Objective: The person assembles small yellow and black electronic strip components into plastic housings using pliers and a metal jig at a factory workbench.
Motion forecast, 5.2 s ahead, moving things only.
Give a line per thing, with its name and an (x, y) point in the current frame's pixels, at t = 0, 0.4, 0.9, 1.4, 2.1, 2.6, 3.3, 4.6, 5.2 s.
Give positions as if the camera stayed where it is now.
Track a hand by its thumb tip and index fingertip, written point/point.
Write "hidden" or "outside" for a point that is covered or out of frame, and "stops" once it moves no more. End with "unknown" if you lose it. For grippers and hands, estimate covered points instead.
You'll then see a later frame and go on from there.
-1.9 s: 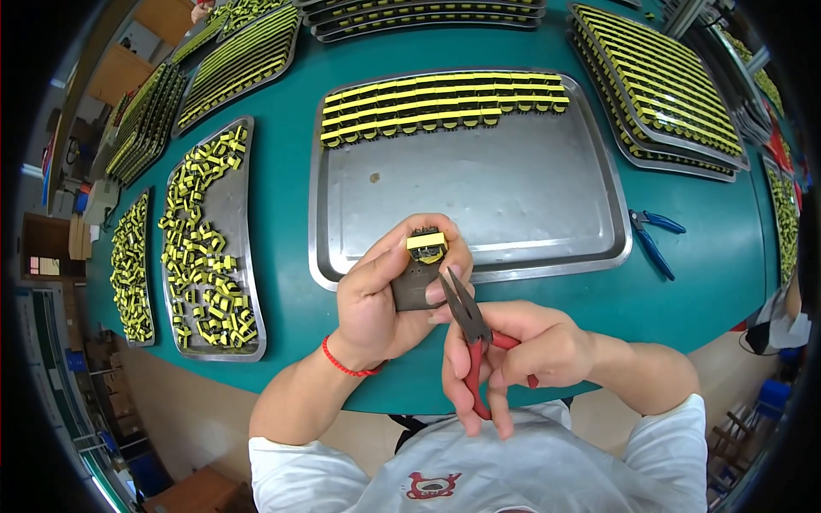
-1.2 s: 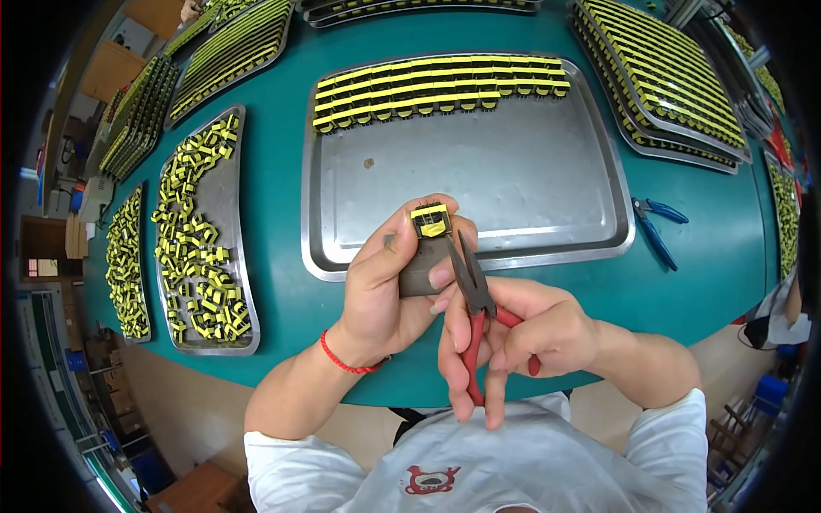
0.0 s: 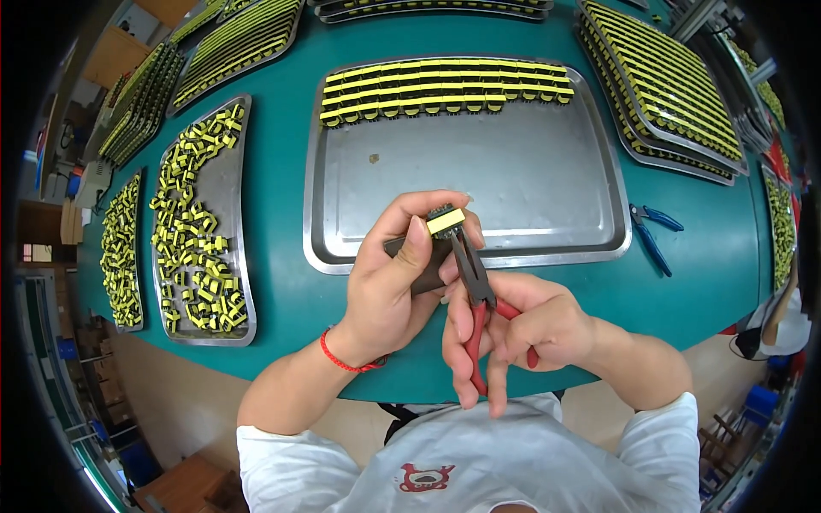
red-handled needle-nose pliers: (482, 300) (482, 294) (482, 289) (479, 283) (481, 292) (483, 288) (477, 287) (514, 265) (506, 276)
flat gray metal jig plate: (417, 265) (419, 262) (410, 265) (406, 252) (402, 252) (410, 255) (406, 248) hidden (429, 270)
small yellow and black component: (445, 222) (452, 226) (441, 232) (442, 223) (440, 225) (448, 230) (441, 223) (469, 248) (453, 270)
left hand: (411, 216)/(462, 198) (423, 222)/(467, 198) (444, 238)/(452, 200) (439, 237)/(452, 207) (448, 236)/(445, 208) (458, 239)/(451, 215) (453, 236)/(443, 212) (428, 229)/(464, 225) (378, 239)/(486, 208)
right hand: (512, 356)/(458, 331) (509, 346)/(464, 325) (503, 335)/(469, 318) (501, 335)/(467, 319) (508, 340)/(465, 328) (508, 336)/(473, 322) (501, 337)/(460, 321) (464, 275)/(482, 240) (455, 294)/(461, 257)

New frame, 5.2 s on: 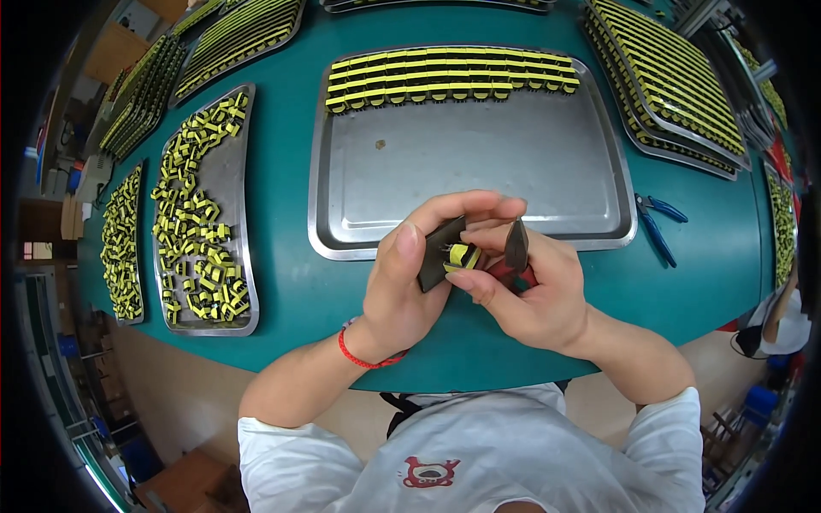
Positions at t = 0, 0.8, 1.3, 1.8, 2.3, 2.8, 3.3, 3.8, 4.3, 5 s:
red-handled needle-nose pliers: (516, 263) (539, 228) (518, 239) (487, 249) (502, 240) outside (456, 351) (471, 303) (480, 295) (530, 250)
flat gray metal jig plate: (439, 254) (435, 245) (435, 245) (444, 257) (440, 251) (442, 244) (424, 242) (434, 246) (439, 253) (417, 236)
small yellow and black component: (462, 256) (444, 243) (443, 234) (447, 239) (446, 235) (436, 233) (418, 231) (429, 237) (436, 244) (432, 252)
left hand: (388, 220)/(496, 193) (452, 205)/(475, 180) (439, 199)/(462, 182) (426, 193)/(470, 188) (422, 187)/(466, 188) (458, 211)/(461, 177) (432, 201)/(428, 168) (439, 203)/(441, 177) (447, 214)/(452, 181) (468, 236)/(439, 150)
right hand: (463, 281)/(470, 243) (488, 234)/(486, 209) (477, 247)/(475, 212) (488, 250)/(456, 224) (483, 242)/(460, 220) outside (488, 396)/(436, 392) (512, 355)/(461, 342) (523, 339)/(477, 330) (501, 299)/(484, 260)

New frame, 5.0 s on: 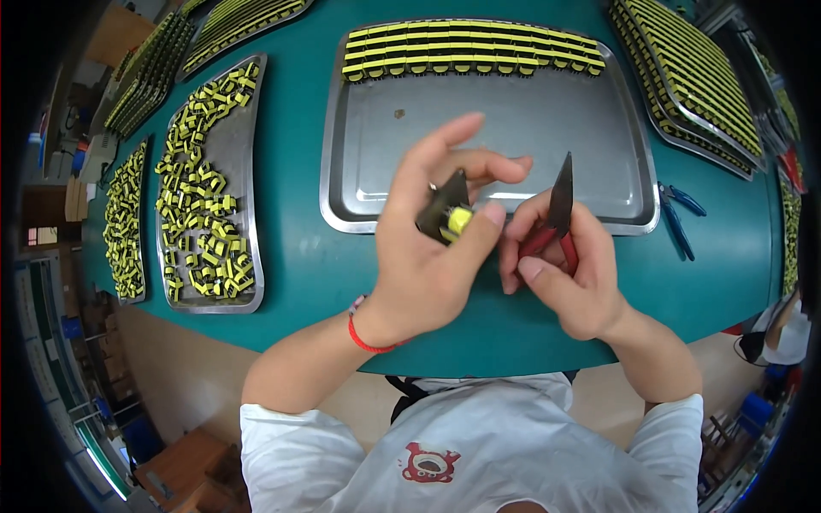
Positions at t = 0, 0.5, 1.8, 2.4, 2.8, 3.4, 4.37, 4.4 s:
red-handled needle-nose pliers: (557, 228) (552, 238) (540, 243) (566, 247) (568, 299) (567, 82) (564, 156) (558, 173)
flat gray metal jig plate: (440, 206) (480, 252) (489, 239) (463, 229) (445, 223) (445, 196) (428, 164) (424, 166)
small yellow and black component: (455, 224) (492, 243) hidden (510, 229) (516, 241) (558, 92) (547, 70) (547, 70)
left hand: (494, 209)/(466, 117) (510, 253)/(511, 144) (526, 258)/(502, 131) (419, 138)/(461, 132) (501, 207)/(510, 210) (489, 174)/(472, 185) (451, 146)/(437, 160) (451, 145)/(436, 160)
right hand: (524, 279)/(508, 237) (497, 272)/(493, 226) (496, 262)/(491, 217) (498, 258)/(514, 208) (497, 261)/(539, 241) (558, 104)/(571, 93) (549, 168)/(545, 160) (541, 186)/(539, 182)

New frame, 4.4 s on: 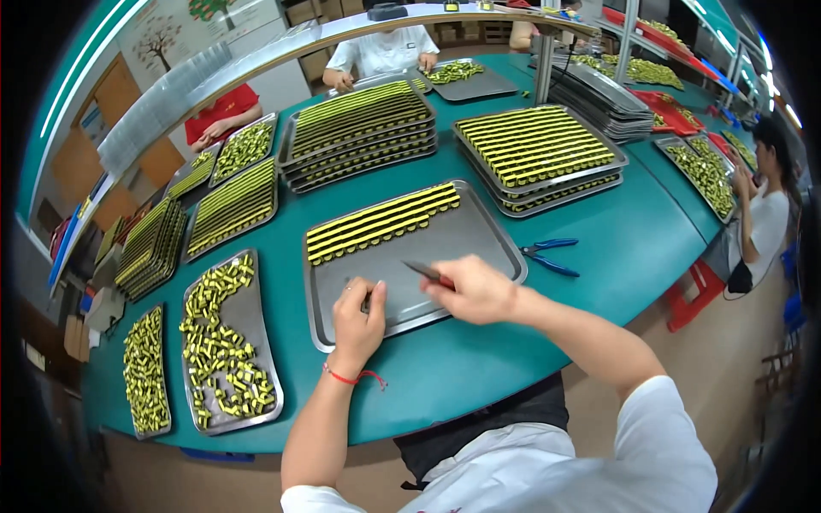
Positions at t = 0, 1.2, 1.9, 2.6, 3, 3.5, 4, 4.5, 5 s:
red-handled needle-nose pliers: (440, 278) (546, 461) (410, 327) (446, 327) (441, 335) (440, 329) (438, 339) stops
flat gray metal jig plate: (366, 303) hidden (372, 295) (381, 315) (389, 320) (382, 324) stops
small yellow and black component: hidden hidden (389, 276) (402, 301) (397, 301) (406, 298) (404, 310) stops
left hand: (376, 286)/(372, 298) (233, 370)/(225, 363) (401, 284)/(391, 267) (414, 310)/(394, 284) (381, 301)/(413, 279) (400, 309)/(400, 278) (406, 317)/(408, 292) (408, 316)/(409, 294) (412, 313)/(408, 293)
right hand: (432, 289)/(433, 289) (591, 497)/(571, 494) (427, 372)/(393, 347) (472, 352)/(434, 348) (477, 356)/(439, 353) (467, 353)/(435, 348) (463, 358)/(435, 358) stops

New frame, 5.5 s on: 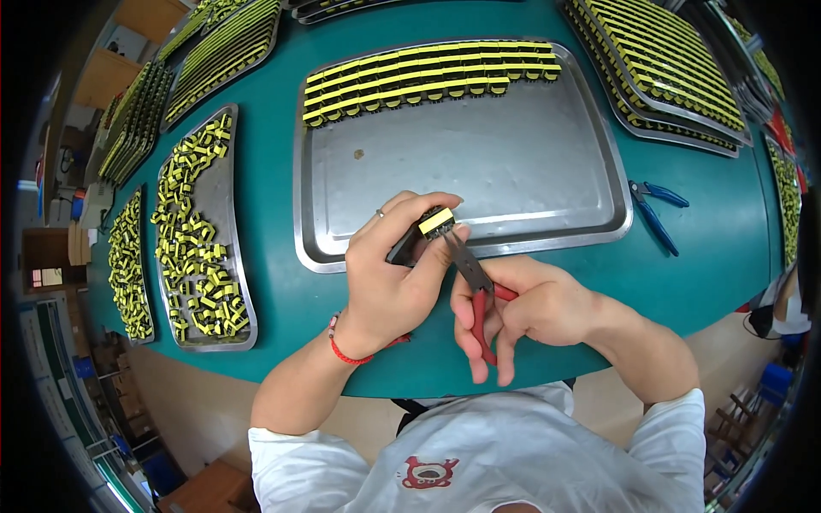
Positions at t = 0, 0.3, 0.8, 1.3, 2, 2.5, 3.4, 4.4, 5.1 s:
red-handled needle-nose pliers: (482, 286) (480, 294) (501, 279) (516, 274) (510, 288) (503, 280) (520, 257) (520, 248) (517, 251)
flat gray metal jig plate: (403, 246) (403, 251) (400, 254) (425, 258) (425, 262) (433, 264) (408, 256) (446, 260) (463, 275)
small yellow and black component: (436, 223) (439, 225) (433, 227) (469, 248) (454, 271) (452, 269) (427, 265) hidden hidden
left hand: (453, 234)/(451, 207) (460, 234)/(452, 206) (460, 237)/(450, 202) (406, 217)/(461, 205) (359, 255)/(480, 192) (392, 228)/(487, 196) (456, 249)/(443, 194) (488, 290)/(453, 182) (510, 291)/(461, 211)
right hand: (515, 337)/(471, 323) (512, 345)/(462, 330) (512, 321)/(476, 310) (472, 270)/(482, 226) (455, 294)/(463, 253) (454, 289)/(463, 248) (467, 289)/(465, 243) (467, 282)/(460, 232) (484, 303)/(459, 241)

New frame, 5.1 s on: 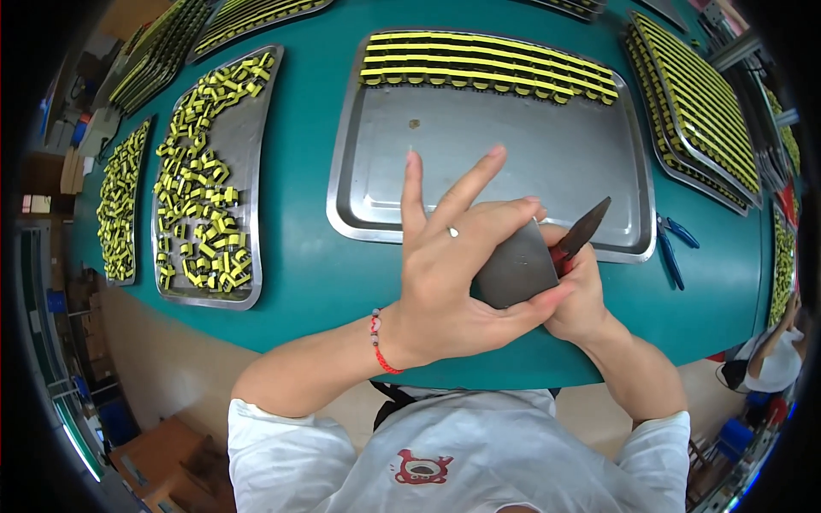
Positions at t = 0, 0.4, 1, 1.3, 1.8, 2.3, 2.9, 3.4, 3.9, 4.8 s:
red-handled needle-nose pliers: (563, 253) (553, 244) (554, 248) (554, 250) (557, 252) (569, 262) (546, 276) (589, 291) (615, 178) (577, 90)
flat gray metal jig plate: (517, 265) (515, 264) (513, 259) (513, 262) (508, 260) (500, 251) (466, 223) (439, 202) (453, 209) (446, 182)
small yellow and black component: hidden hidden hidden hidden hidden (524, 254) (504, 250) (553, 237) (589, 165) (567, 95)
left hand: (554, 289)/(534, 201) (553, 290)/(525, 205) (548, 276)/(519, 208) (554, 280)/(515, 205) (558, 287)/(515, 203) (535, 280)/(511, 180) (493, 233)/(532, 208) (471, 176)/(484, 183) (496, 191)/(497, 201) (484, 163)/(488, 183)
right hand: (531, 296)/(501, 232) (526, 289)/(496, 236) (522, 282)/(494, 240) (520, 282)/(492, 235) (521, 284)/(494, 227) (507, 283)/(512, 231) (491, 275)/(507, 238) (523, 261)/(577, 233) (577, 178)/(597, 165) (565, 102)/(575, 94)

